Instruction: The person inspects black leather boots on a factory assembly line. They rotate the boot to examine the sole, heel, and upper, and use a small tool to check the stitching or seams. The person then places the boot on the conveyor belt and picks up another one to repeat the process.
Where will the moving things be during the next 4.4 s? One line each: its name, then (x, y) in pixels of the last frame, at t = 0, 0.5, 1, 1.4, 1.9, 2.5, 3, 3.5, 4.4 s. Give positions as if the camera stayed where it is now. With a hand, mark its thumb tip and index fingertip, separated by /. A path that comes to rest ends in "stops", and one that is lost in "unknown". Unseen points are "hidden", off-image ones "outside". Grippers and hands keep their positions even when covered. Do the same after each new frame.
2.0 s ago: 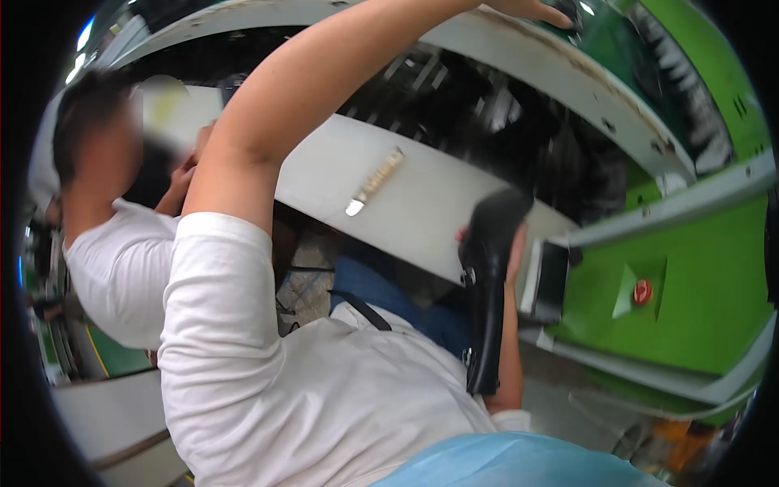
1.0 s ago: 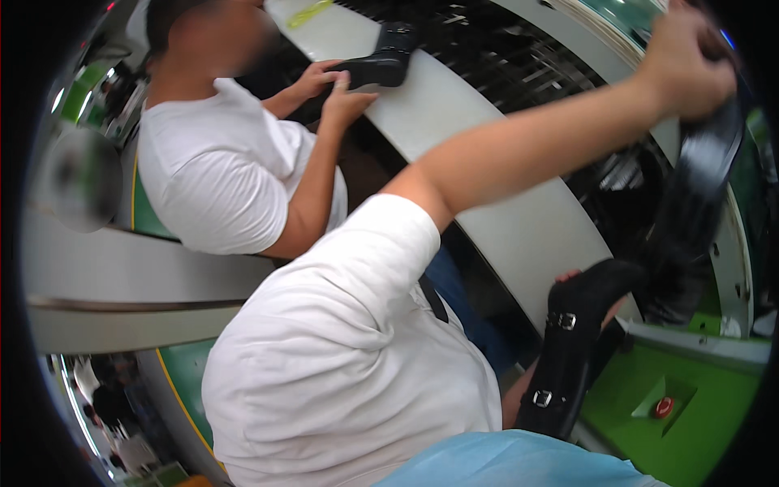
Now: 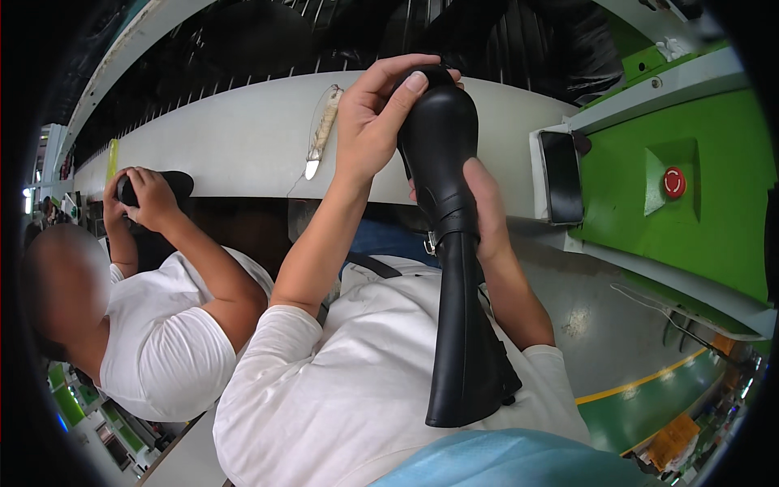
black leather buckled boot: (453, 219) (445, 223) (449, 227) (449, 231) (450, 252) (462, 238) (477, 264) (463, 276) (443, 154)
black rubber boot sole: (420, 68) (416, 83) (423, 85) (422, 90) (422, 106) (424, 73) (456, 161) (438, 183) (453, 223)
left hand: (418, 77)/(432, 56) (441, 117)/(441, 70) (442, 117)/(442, 71) (446, 127)/(444, 78) (443, 147)/(442, 98) (468, 129)/(451, 68) (425, 197)/(421, 137) (412, 220)/(420, 175) (416, 242)/(403, 203)
right hand: (473, 157)/(426, 163) (464, 160)/(420, 170) (462, 159)/(423, 168) (463, 165)/(423, 172) (462, 182)/(421, 175) (461, 207)/(474, 164) (486, 229)/(485, 189) (475, 240)/(465, 203) (477, 159)/(494, 141)

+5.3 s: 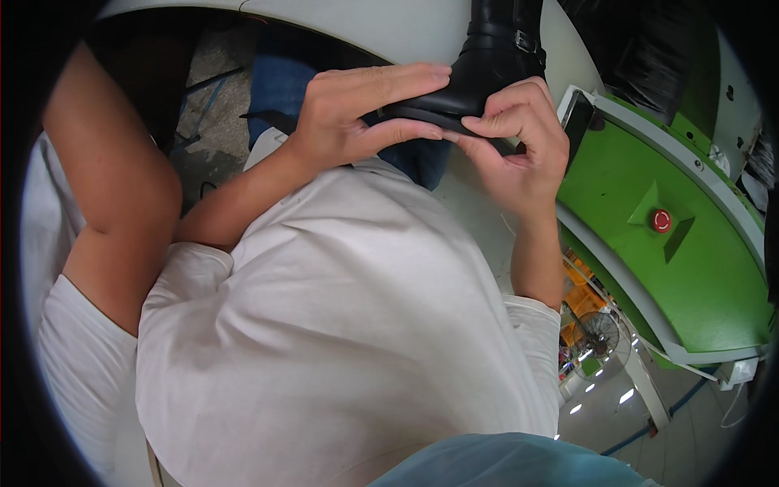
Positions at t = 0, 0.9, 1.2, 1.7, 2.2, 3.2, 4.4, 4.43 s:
black leather buckled boot: (502, 46) (517, 56) (502, 38) (648, 87) (599, 20) (584, 3) (494, 27) (497, 25)
black rubber boot sole: (450, 124) (470, 110) (460, 100) (644, 149) (621, 82) (619, 93) (477, 92) (480, 89)
left hand: (426, 131)/(441, 78) (433, 104)/(450, 59) (418, 92)/(430, 54) (617, 116)/(711, 134) (615, 63)/outside (627, 88)/(616, 20) (464, 100)/(501, 30) (464, 99)/(500, 30)
right hand: (451, 131)/(476, 126) (471, 122)/(526, 67) (525, 65)/(505, 68) (618, 121)/(651, 97) (655, 106)/(621, 44) (635, 89)/(626, 64) (486, 102)/(523, 81) (487, 100)/(527, 73)

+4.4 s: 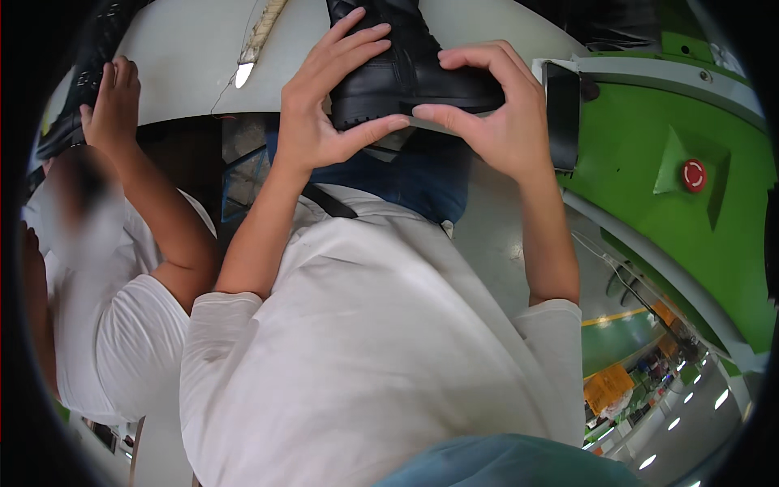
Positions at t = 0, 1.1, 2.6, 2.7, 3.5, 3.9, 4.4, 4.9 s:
black leather buckled boot: (392, 43) (407, 56) (424, 54) (427, 49) (306, 19) (304, 38) outside hidden
black rubber boot sole: (408, 106) (389, 113) (398, 140) (399, 139) hidden hidden (413, 38) hidden
left hand: (402, 121)/(394, 46) (369, 126)/(385, 73) (374, 131)/(366, 93) (372, 130)/(361, 86) (340, 7)/outside (297, 6)/outside outside unknown
right hand: (425, 113)/(446, 69) (414, 132)/(423, 97) (413, 85)/(471, 16) (422, 78)/(481, 20) outside (351, 6)/(343, 39) (395, 85)/(396, 79) outside

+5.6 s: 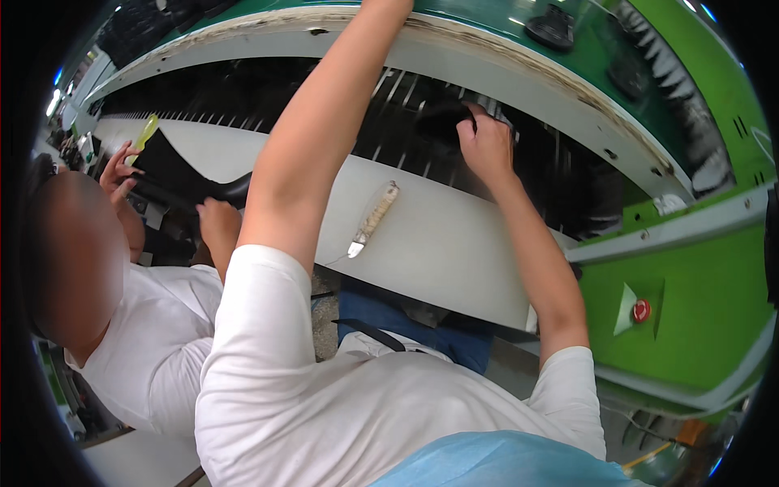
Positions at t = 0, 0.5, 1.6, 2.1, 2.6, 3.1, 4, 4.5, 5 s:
black leather buckled boot: (453, 124) (503, 240) (511, 238) (512, 278) (519, 304) (510, 321) (506, 346) (499, 340) (498, 338)
black rubber boot sole: hidden hidden hidden hidden hidden (476, 220) (474, 237) (503, 218) (502, 221)
left hand: outside (469, 204)/(488, 174) (515, 200)/(529, 191) (612, 124)/(611, 95) outside (484, 177)/(486, 161) (498, 196)/(502, 188) (454, 190)/(513, 210) (452, 194)/(512, 213)
right hand: (473, 123)/(472, 111) (522, 228)/(525, 204) (503, 213)/(498, 221) (526, 233)/(507, 214) (530, 242)/(505, 238) (546, 275)/(526, 251) (533, 280)/(485, 266) (509, 287)/(470, 272) (506, 288)/(471, 273)

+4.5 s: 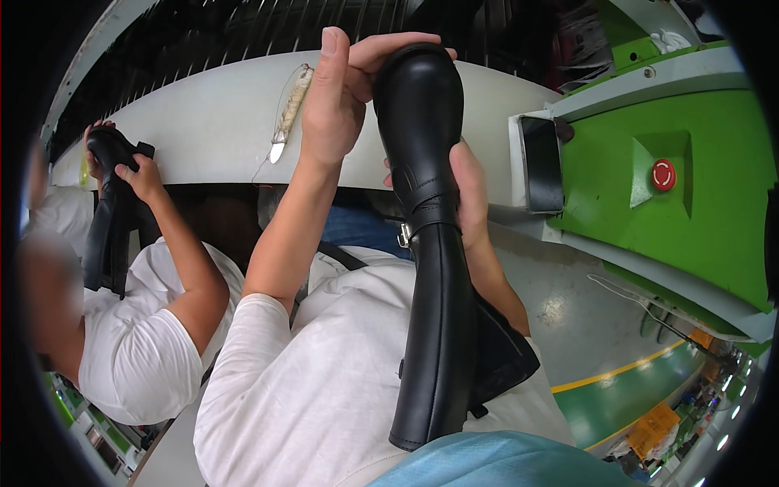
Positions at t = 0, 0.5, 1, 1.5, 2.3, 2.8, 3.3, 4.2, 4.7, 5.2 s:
black leather buckled boot: (435, 219) (432, 219) (431, 219) (427, 230) (416, 251) (428, 252) (437, 255) (425, 262) (430, 258) (434, 251)
black rubber boot sole: (416, 47) (414, 51) (412, 52) (406, 59) (397, 77) (393, 116) (393, 121) (384, 148) (382, 160) (381, 154)
left hand: (317, 30)/(435, 40) (313, 35)/(434, 44) (308, 39)/(431, 46) (425, 117)/(426, 46) (423, 140)/(424, 76) (416, 190)/(419, 95) (350, 213)/(360, 110) (333, 163)/(358, 158) (373, 223)/(374, 158) (367, 216)/(368, 159)
right hand: (463, 143)/(410, 137) (458, 145)/(412, 139) (457, 144)/(410, 141) (453, 157)/(411, 143) (439, 182)/(402, 151) (420, 201)/(452, 168) (469, 178)/(480, 158) (443, 215)/(425, 194) (448, 199)/(430, 179) (446, 188)/(434, 140)

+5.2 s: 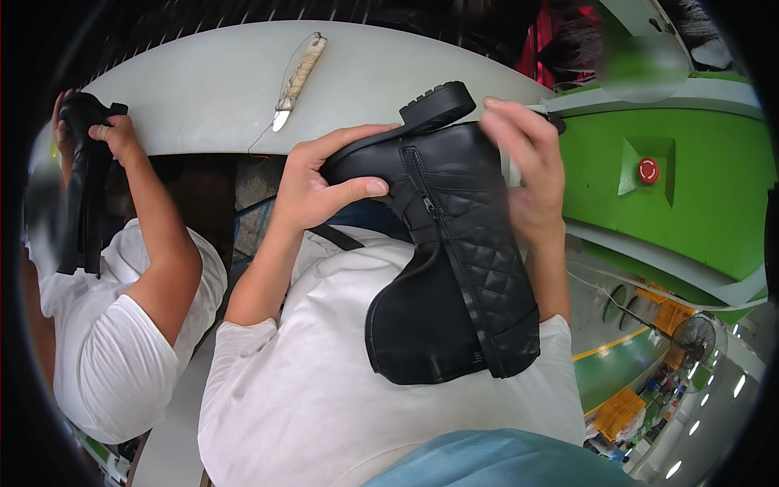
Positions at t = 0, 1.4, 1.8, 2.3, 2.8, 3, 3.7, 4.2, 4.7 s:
black leather buckled boot: (450, 225) (414, 112) (412, 104) (420, 99) (424, 93) (424, 90) (376, 34) (387, 56) (398, 49)
black rubber boot sole: (402, 128) (397, 181) (400, 171) (405, 168) (412, 164) (426, 152) (526, 91) (492, 72) (489, 67)
left hand: (385, 189)/(385, 133) (383, 192)/(380, 146) (386, 184)/(380, 151) (414, 180)/(403, 135) (408, 171)/(398, 140) (403, 166)/(393, 135) (435, 106)/(463, 33) (439, 69)/(416, 18) (427, 77)/(406, 19)
right hand: (468, 166)/(475, 118) (410, 182)/(412, 169) (406, 185)/(413, 138) (429, 167)/(431, 156) (420, 167)/(418, 124) (452, 104)/(458, 83) (484, 105)/(508, 39) (526, 50)/(483, 36) (505, 46)/(480, 42)

